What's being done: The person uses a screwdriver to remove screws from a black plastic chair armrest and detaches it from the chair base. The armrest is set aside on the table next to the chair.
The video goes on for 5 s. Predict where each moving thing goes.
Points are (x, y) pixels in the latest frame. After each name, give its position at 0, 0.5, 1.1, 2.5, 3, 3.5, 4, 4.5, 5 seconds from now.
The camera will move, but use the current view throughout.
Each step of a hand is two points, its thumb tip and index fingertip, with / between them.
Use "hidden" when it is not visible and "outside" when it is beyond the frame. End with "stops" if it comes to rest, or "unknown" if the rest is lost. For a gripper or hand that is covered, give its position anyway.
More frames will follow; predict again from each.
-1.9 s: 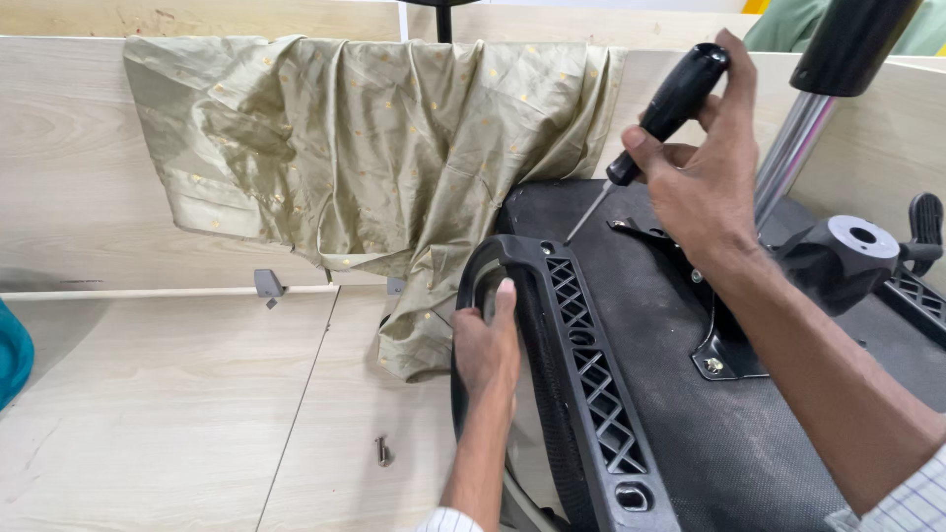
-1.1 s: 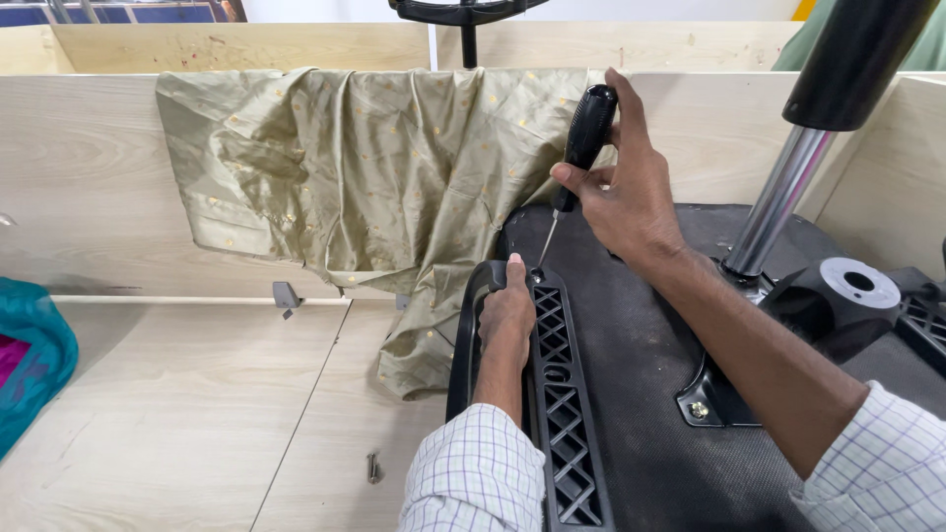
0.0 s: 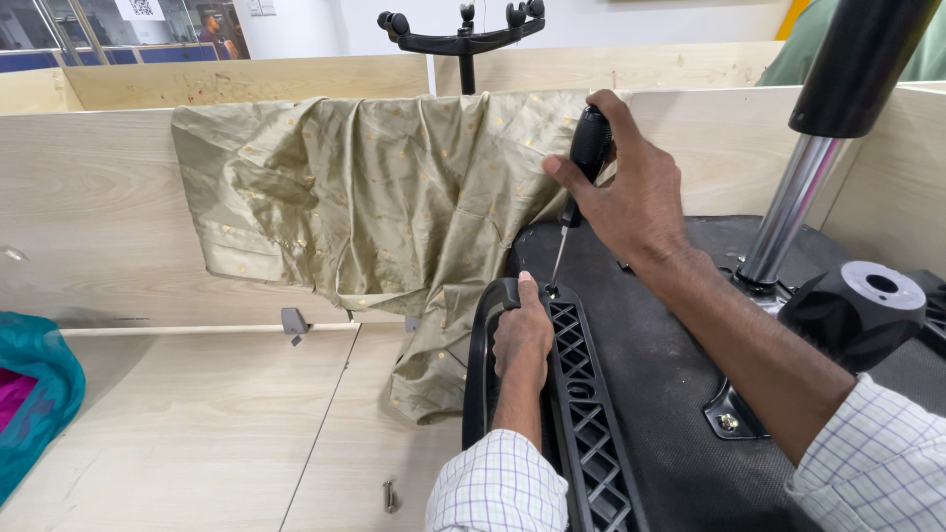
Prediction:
black-handled screwdriver: (579, 183) (557, 189) (567, 191) (564, 192) (540, 184) (550, 190) (564, 191) stops
right hand: (544, 163)/(590, 101) (540, 182)/(552, 105) (580, 89)/(567, 115) (568, 105)/(549, 115) (534, 97)/(529, 132) (562, 99)/(535, 141) (568, 103)/(551, 147) (527, 182)/(564, 152) (545, 183)/(571, 154)

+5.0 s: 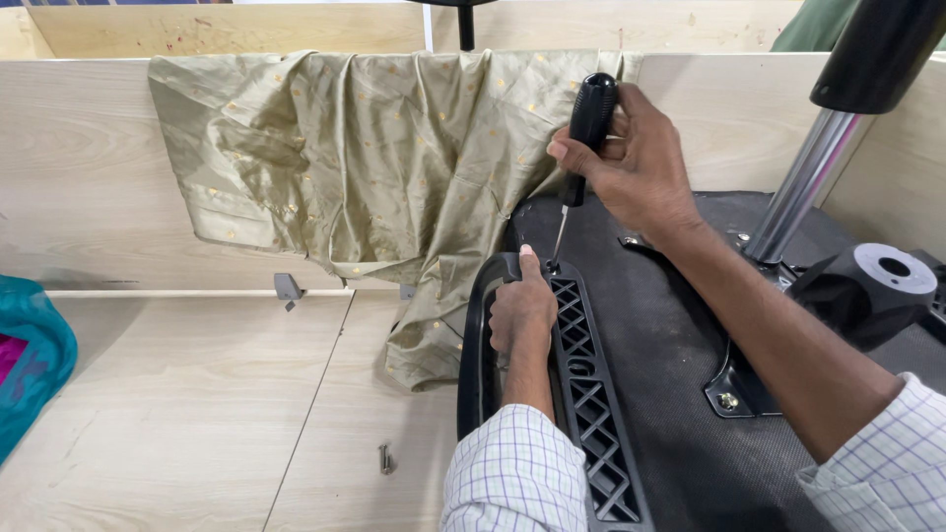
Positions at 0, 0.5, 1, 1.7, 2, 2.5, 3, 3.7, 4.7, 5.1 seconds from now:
black-handled screwdriver: (579, 158) (591, 157) (586, 160) (592, 162) (598, 163) (589, 165) (582, 154) stops
left hand: (524, 249)/(525, 303) (519, 252)/(532, 304) (550, 256)/(534, 309) (583, 303)/(562, 316) (577, 301)/(566, 314) (578, 302)/(530, 314) (578, 299)/(559, 318) (578, 316)/(557, 334) (568, 305)/(553, 328) (571, 307)/(555, 332)
right hand: (556, 146)/(584, 114) (585, 136)/(609, 69) (576, 141)/(603, 62) (574, 145)/(614, 67) (577, 155)/(624, 66) (560, 159)/(608, 80) (571, 162)/(584, 67) (583, 149)/(611, 46) (560, 137)/(593, 57) (554, 141)/(595, 65)

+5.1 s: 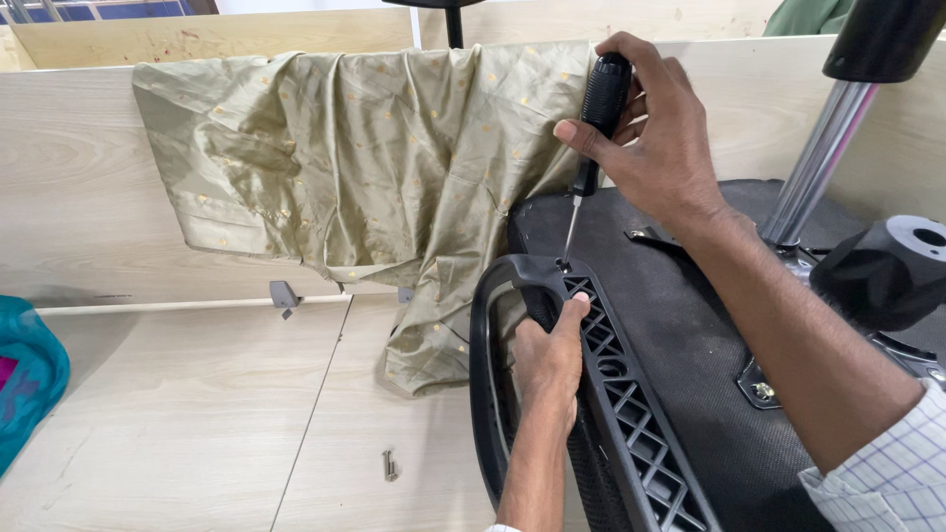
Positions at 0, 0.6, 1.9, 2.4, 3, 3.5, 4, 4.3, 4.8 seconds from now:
left hand: (583, 304)/(566, 331) (583, 301)/(571, 327) (588, 299)/(570, 329) (588, 297)/(574, 329) (587, 298)/(580, 330) (588, 301)/(586, 329) (586, 300)/(571, 326) (590, 299)/(573, 326) (602, 300)/(541, 325)
right hand: (561, 132)/(603, 50) (592, 112)/(607, 47) (580, 102)/(608, 26) (598, 103)/(605, 48) (576, 111)/(612, 61) (593, 114)/(593, 53) (576, 117)/(581, 48) (596, 111)/(597, 64) (561, 90)/(576, 75)

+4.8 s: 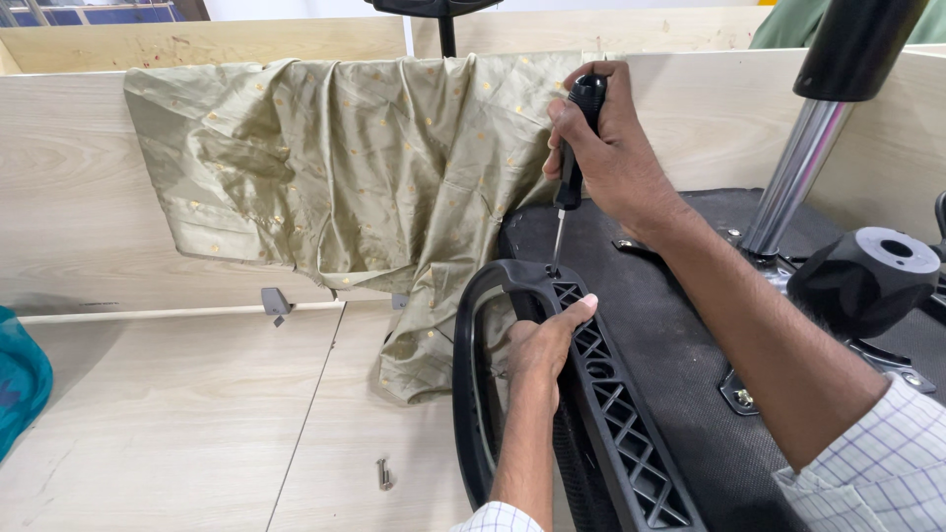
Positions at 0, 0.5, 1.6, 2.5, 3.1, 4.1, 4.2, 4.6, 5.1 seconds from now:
left hand: (594, 306)/(534, 330) (585, 301)/(539, 330) (564, 259)/(465, 290) (543, 249)/(516, 306) (537, 252)/(544, 299) (581, 271)/(562, 263) stops
right hand: (555, 100)/(569, 86) (625, 56)/(586, 116) (570, 73)/(579, 86) (597, 70)/(591, 94) (553, 104)/(583, 75) (571, 110)/(577, 66) (566, 108)/(574, 68) (568, 117)/(587, 63) (572, 116)/(592, 75)

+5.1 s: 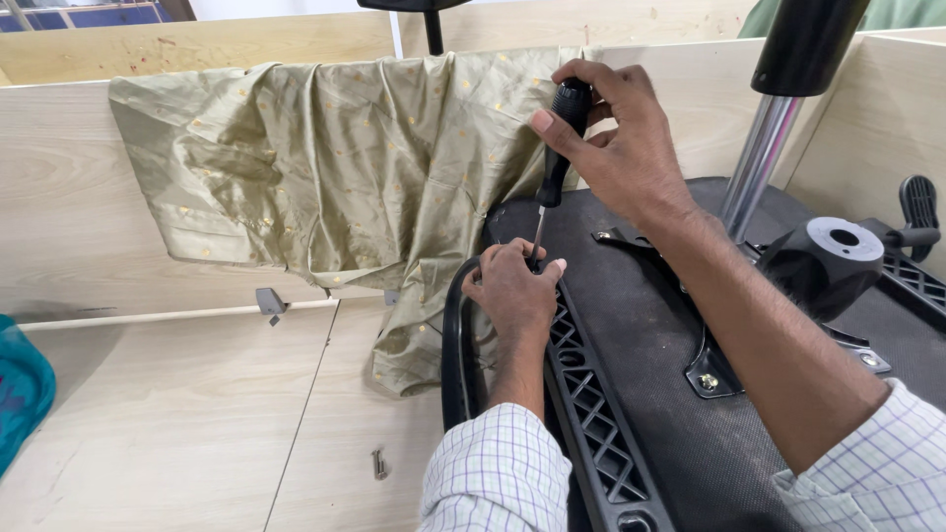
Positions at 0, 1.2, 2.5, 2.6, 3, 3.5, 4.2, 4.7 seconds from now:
left hand: (564, 266)/(546, 262) (563, 263)/(548, 262) (560, 269)/(542, 263) (560, 267)/(544, 262) (558, 267)/(544, 262) (556, 270)/(529, 257) (557, 263)/(482, 248) (555, 266)/(458, 258)
right hand: (540, 120)/(559, 79) (543, 121)/(559, 68) (552, 131)/(568, 79) (549, 136)/(566, 79) (547, 141)/(555, 77) (568, 133)/(560, 76) (527, 131)/(537, 80) (529, 127)/(538, 75)

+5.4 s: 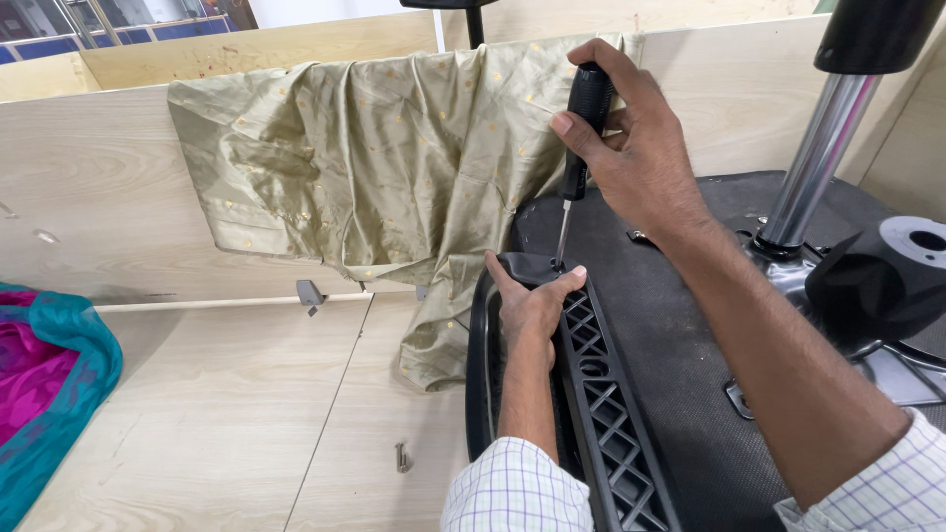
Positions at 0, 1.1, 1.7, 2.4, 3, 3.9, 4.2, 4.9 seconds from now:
left hand: (587, 280)/(484, 257) (584, 281)/(502, 311) (580, 278)/(545, 300) (581, 276)/(552, 301) (583, 277)/(551, 297) (591, 281)/(548, 302) stops
right hand: (554, 115)/(574, 52) (560, 122)/(584, 54) (550, 136)/(587, 59) (559, 136)/(589, 61) (554, 138)/(580, 64) (552, 149)/(559, 68) (568, 136)/(590, 74) (573, 117)/(553, 69)

